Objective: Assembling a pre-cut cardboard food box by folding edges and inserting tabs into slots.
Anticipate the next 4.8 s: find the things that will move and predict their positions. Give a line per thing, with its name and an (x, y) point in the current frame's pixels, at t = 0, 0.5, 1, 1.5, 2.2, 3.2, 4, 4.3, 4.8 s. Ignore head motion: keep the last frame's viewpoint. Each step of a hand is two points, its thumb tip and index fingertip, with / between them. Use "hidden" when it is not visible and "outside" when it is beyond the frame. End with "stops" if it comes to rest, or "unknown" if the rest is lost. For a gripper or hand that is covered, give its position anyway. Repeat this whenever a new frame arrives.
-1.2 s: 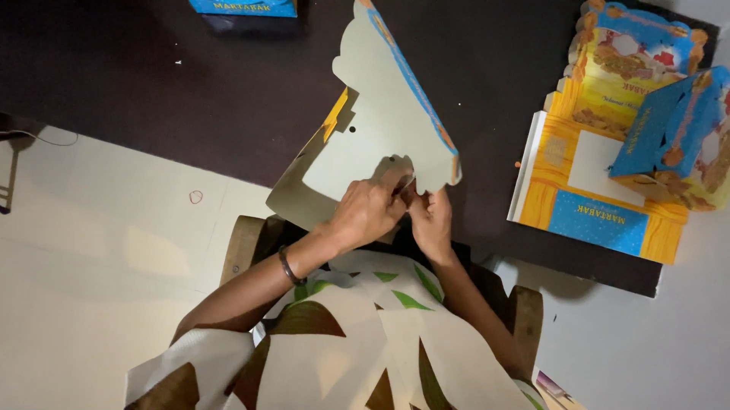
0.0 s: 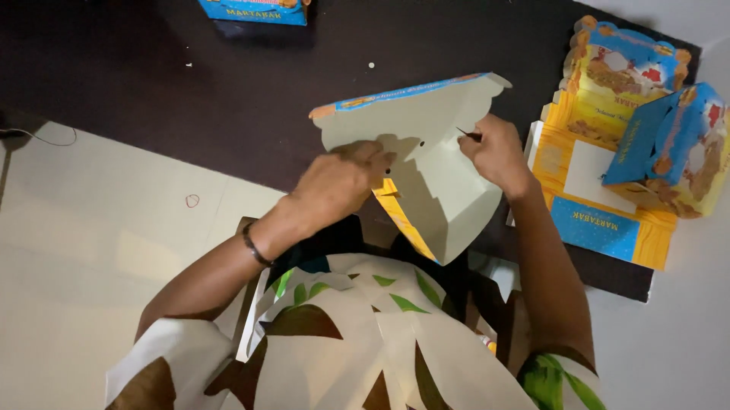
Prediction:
blue and yellow cardboard food box: (422, 154) (413, 150) (424, 149) (414, 141) (436, 133) (446, 137) (446, 132) (437, 131) (437, 128)
left hand: (371, 172)/(386, 160) (384, 184)/(375, 188) (389, 183)/(382, 191) (385, 174)/(378, 189) (425, 192)/(420, 197) (399, 211)/(386, 197) (401, 195)/(410, 192) (396, 189)/(404, 184) (409, 186)/(399, 191)
right hand: (464, 130)/(469, 138) (478, 133)/(499, 91) (418, 217)/(431, 234) (430, 219)/(425, 215) (417, 226)/(447, 232) (420, 206)/(422, 210) (416, 217)/(421, 214) (421, 212)/(417, 208) (419, 213)/(414, 215)

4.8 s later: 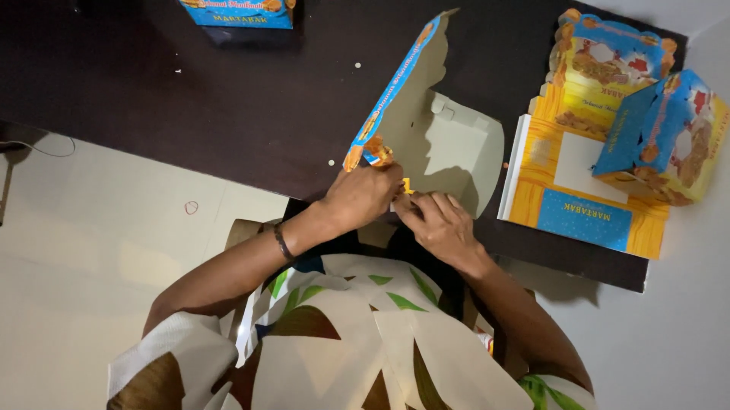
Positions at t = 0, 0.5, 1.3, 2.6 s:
left hand: (398, 184)/(390, 190) (397, 191)/(397, 193) (390, 188)/(395, 187) (387, 195)/(394, 190)
right hand: (408, 210)/(404, 212) (406, 207)/(404, 210) (409, 204)/(404, 200) (409, 196)/(410, 190)

